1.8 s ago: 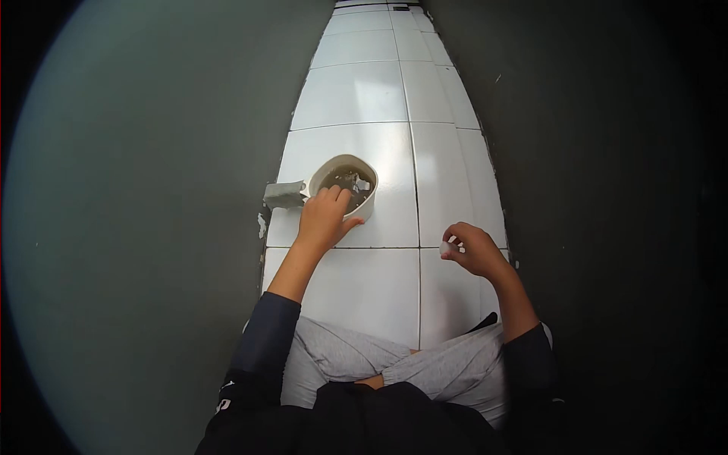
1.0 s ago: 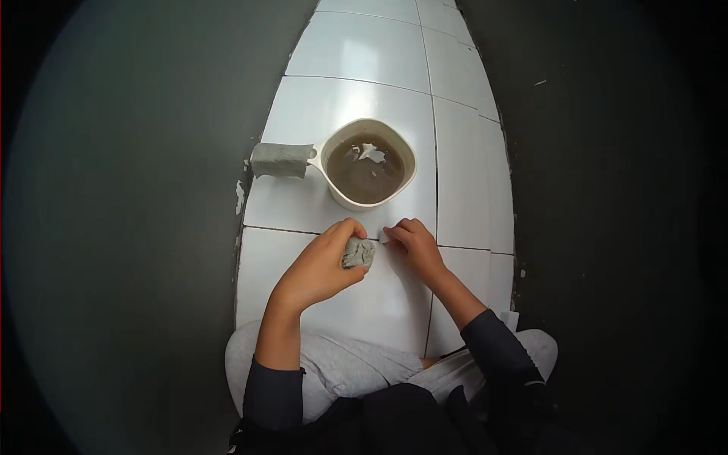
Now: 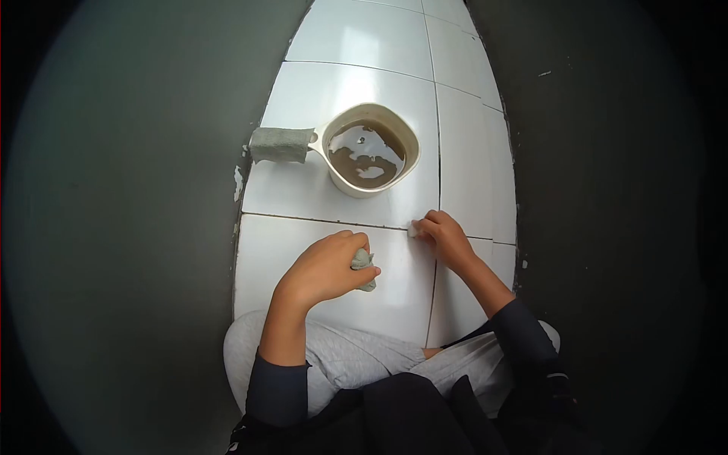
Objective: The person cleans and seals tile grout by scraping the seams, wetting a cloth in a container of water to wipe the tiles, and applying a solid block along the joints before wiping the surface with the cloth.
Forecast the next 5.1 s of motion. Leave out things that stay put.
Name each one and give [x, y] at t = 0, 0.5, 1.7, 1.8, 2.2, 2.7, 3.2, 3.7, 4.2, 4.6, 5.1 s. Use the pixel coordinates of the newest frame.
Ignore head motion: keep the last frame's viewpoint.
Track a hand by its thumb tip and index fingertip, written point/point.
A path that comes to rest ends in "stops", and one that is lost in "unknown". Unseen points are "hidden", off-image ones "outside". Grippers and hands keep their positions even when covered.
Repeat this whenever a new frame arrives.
gray-green wiping cloth: [363, 268] [366, 258] [365, 289] [360, 288] [362, 288] [356, 292] [357, 291] [359, 293] [361, 293] [364, 294] [359, 297]
small white block: [413, 229] [412, 232] [380, 224] [383, 226] [379, 224] [364, 223] [368, 222] [379, 226] [393, 227] [412, 228] [415, 229]
left hand: [374, 272]/[362, 257] [366, 258]/[359, 248] [378, 263]/[370, 277] [373, 261]/[365, 275] [376, 257]/[366, 273] [373, 262]/[357, 277] [376, 266]/[356, 278] [379, 266]/[358, 277] [382, 268]/[361, 279] stops
right hand: [421, 236]/[414, 226] [421, 237]/[414, 228] [397, 233]/[389, 222] [398, 233]/[391, 222] [394, 231]/[387, 222] [379, 232]/[373, 222] [383, 231]/[377, 222] [396, 235]/[390, 226] [409, 234]/[401, 226] [428, 235]/[421, 229] [430, 236]/[423, 227]

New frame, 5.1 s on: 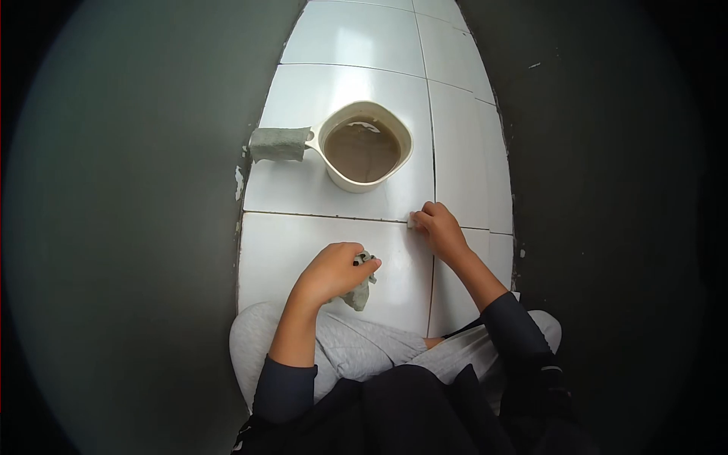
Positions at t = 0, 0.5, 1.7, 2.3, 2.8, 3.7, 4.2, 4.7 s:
gray-green wiping cloth: [358, 287] [356, 290] [337, 303] [342, 304] [342, 305] [298, 284] [279, 283] [278, 282]
small white block: [412, 221] [423, 223] [377, 218] [390, 219] [389, 219] [341, 215] [288, 213] [321, 214]
left hand: [380, 263]/[355, 272] [379, 265]/[356, 274] [362, 272]/[347, 279] [368, 274]/[349, 279] [367, 274]/[350, 279] [355, 270]/[341, 278] [338, 266]/[327, 272] [331, 265]/[320, 274]
right hand: [426, 227]/[419, 219] [436, 229]/[428, 222] [386, 224]/[377, 214] [396, 226]/[391, 215] [394, 226]/[388, 216] [357, 224]/[345, 212] [297, 218]/[289, 208] [327, 220]/[318, 211]

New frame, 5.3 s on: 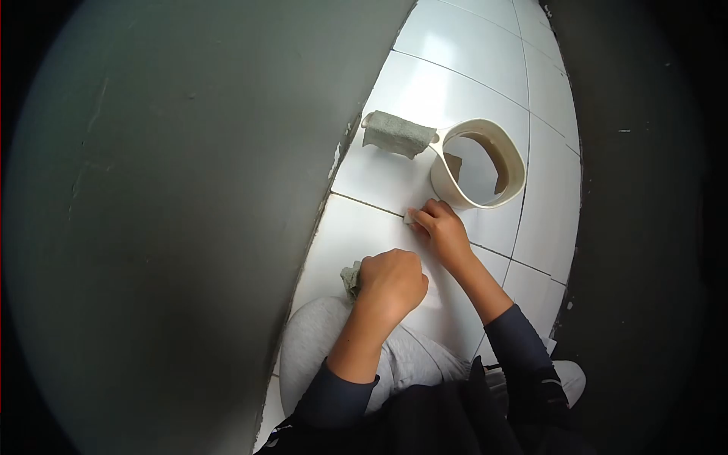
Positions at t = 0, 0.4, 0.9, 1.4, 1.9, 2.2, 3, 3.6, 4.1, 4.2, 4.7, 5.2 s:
gray-green wiping cloth: [351, 279] [346, 281] [339, 282] [344, 280] [339, 282] [345, 280] [340, 283] [348, 282] [353, 281] [356, 281] [375, 279] [452, 303]
small white block: [408, 216] [361, 200] [355, 198] [412, 218] [356, 199] [383, 207] [345, 195] [396, 212] [463, 236] [433, 225] [478, 242] [505, 252]
left hand: [415, 277]/[401, 282] [411, 275]/[396, 280] [407, 275]/[391, 282] [408, 276]/[393, 285] [404, 274]/[389, 280] [408, 277]/[393, 283] [406, 275]/[390, 281] [413, 280]/[397, 287] [418, 280]/[402, 286] [422, 281]/[406, 285] [441, 284]/[423, 286] [464, 287]/[443, 285]
right hand: [413, 225]/[407, 212] [372, 210]/[369, 202] [364, 207]/[359, 196] [415, 226]/[409, 214] [367, 207]/[362, 198] [389, 215]/[384, 205] [351, 202]/[346, 191] [404, 222]/[403, 212] [467, 244]/[464, 234] [444, 236]/[441, 225] [483, 251]/[480, 240] [507, 258]/[505, 251]

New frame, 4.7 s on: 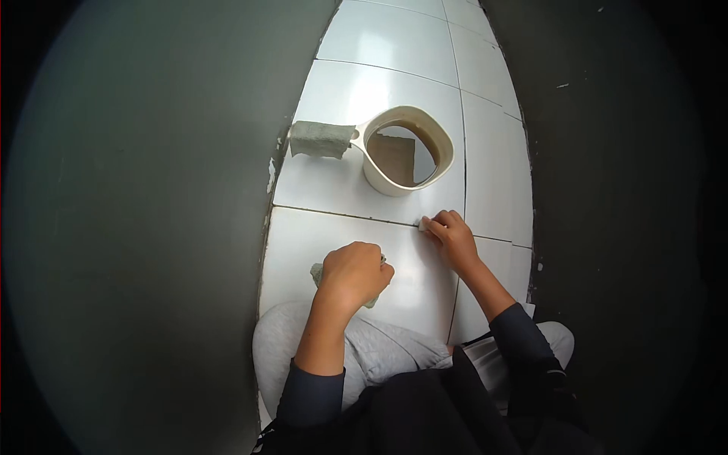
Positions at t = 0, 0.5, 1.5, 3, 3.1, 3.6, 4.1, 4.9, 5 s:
gray-green wiping cloth: [320, 276] [400, 286] [424, 285] [511, 439] [506, 397] [476, 245] [478, 235] [408, 241] [398, 243]
small white block: [423, 224] [453, 228] [492, 234] [605, 374] [597, 326] [559, 226] [577, 220] [553, 234] [549, 234]
left hand: [384, 270]/[368, 275] [407, 268]/[388, 271] [431, 279]/[414, 275] [513, 445]/[521, 428] [502, 402]/[511, 374] [466, 270]/[480, 234] [505, 263]/[508, 236] [444, 257]/[445, 226] [435, 257]/[436, 226]
right hand: [430, 232]/[424, 222] [457, 234]/[453, 227] [490, 242]/[492, 231] [594, 390]/[605, 363] [594, 337]/[596, 311] [559, 228]/[555, 215] [577, 224]/[574, 210] [553, 238]/[550, 223] [549, 238]/[545, 224]

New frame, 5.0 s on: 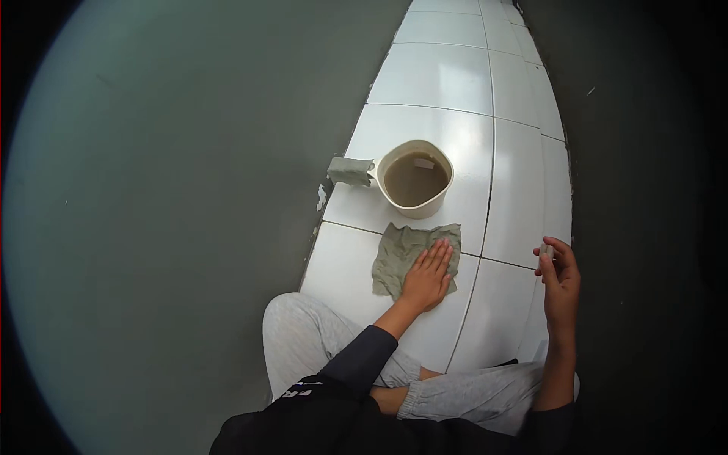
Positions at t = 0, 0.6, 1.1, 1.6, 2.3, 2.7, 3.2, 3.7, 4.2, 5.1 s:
gray-green wiping cloth: [413, 259] [367, 260] [336, 250] [323, 238] [323, 236] [333, 243] [335, 237] [366, 233] [466, 261] [344, 260]
small white block: [546, 251] [541, 251] [522, 257] [522, 249] [535, 250] [529, 249] [520, 253] [513, 253] [514, 251] [383, 247]
left hand: [449, 276]/[451, 247] [403, 257]/[393, 232] [368, 238]/[350, 222] [341, 229]/[330, 216] [296, 210]/[302, 198] [321, 237]/[314, 227] [354, 242]/[333, 228] [377, 251]/[370, 225] [465, 284]/[475, 256] [333, 252]/[340, 252]
right hand: [544, 255]/[543, 240] [539, 253]/[538, 241] [520, 260]/[518, 246] [518, 253]/[518, 240] [530, 254]/[530, 240] [524, 253]/[524, 239] [516, 259]/[515, 246] [509, 259]/[508, 245] [509, 257]/[508, 243] [383, 254]/[385, 241]

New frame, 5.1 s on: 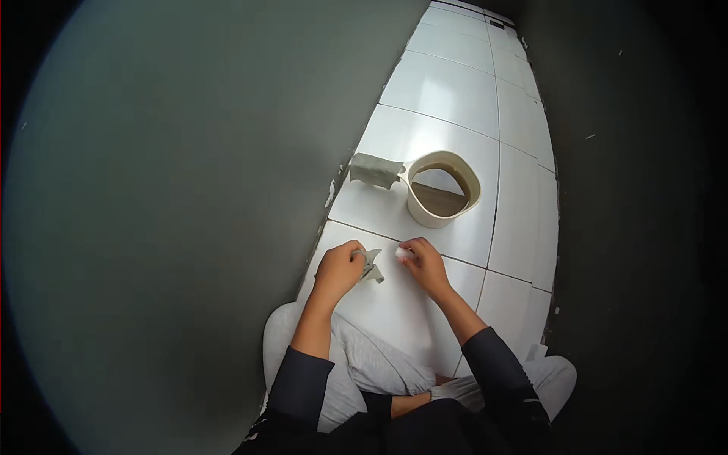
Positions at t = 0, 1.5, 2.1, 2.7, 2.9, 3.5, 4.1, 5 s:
gray-green wiping cloth: [369, 265] [359, 287] [350, 287] [327, 282] stops
small white block: [403, 254] [376, 239] [369, 236] [336, 225] [363, 234] [359, 235] [348, 229] [355, 234]
left hand: [359, 256]/[363, 256] [378, 278]/[377, 281] [372, 274]/[368, 279] [369, 278]/[364, 285] stops
right hand: [403, 261]/[405, 247] [386, 246]/[380, 238] [376, 244]/[369, 235] [342, 232]/[340, 227] [365, 238]/[363, 234] [359, 236]/[356, 234] stops

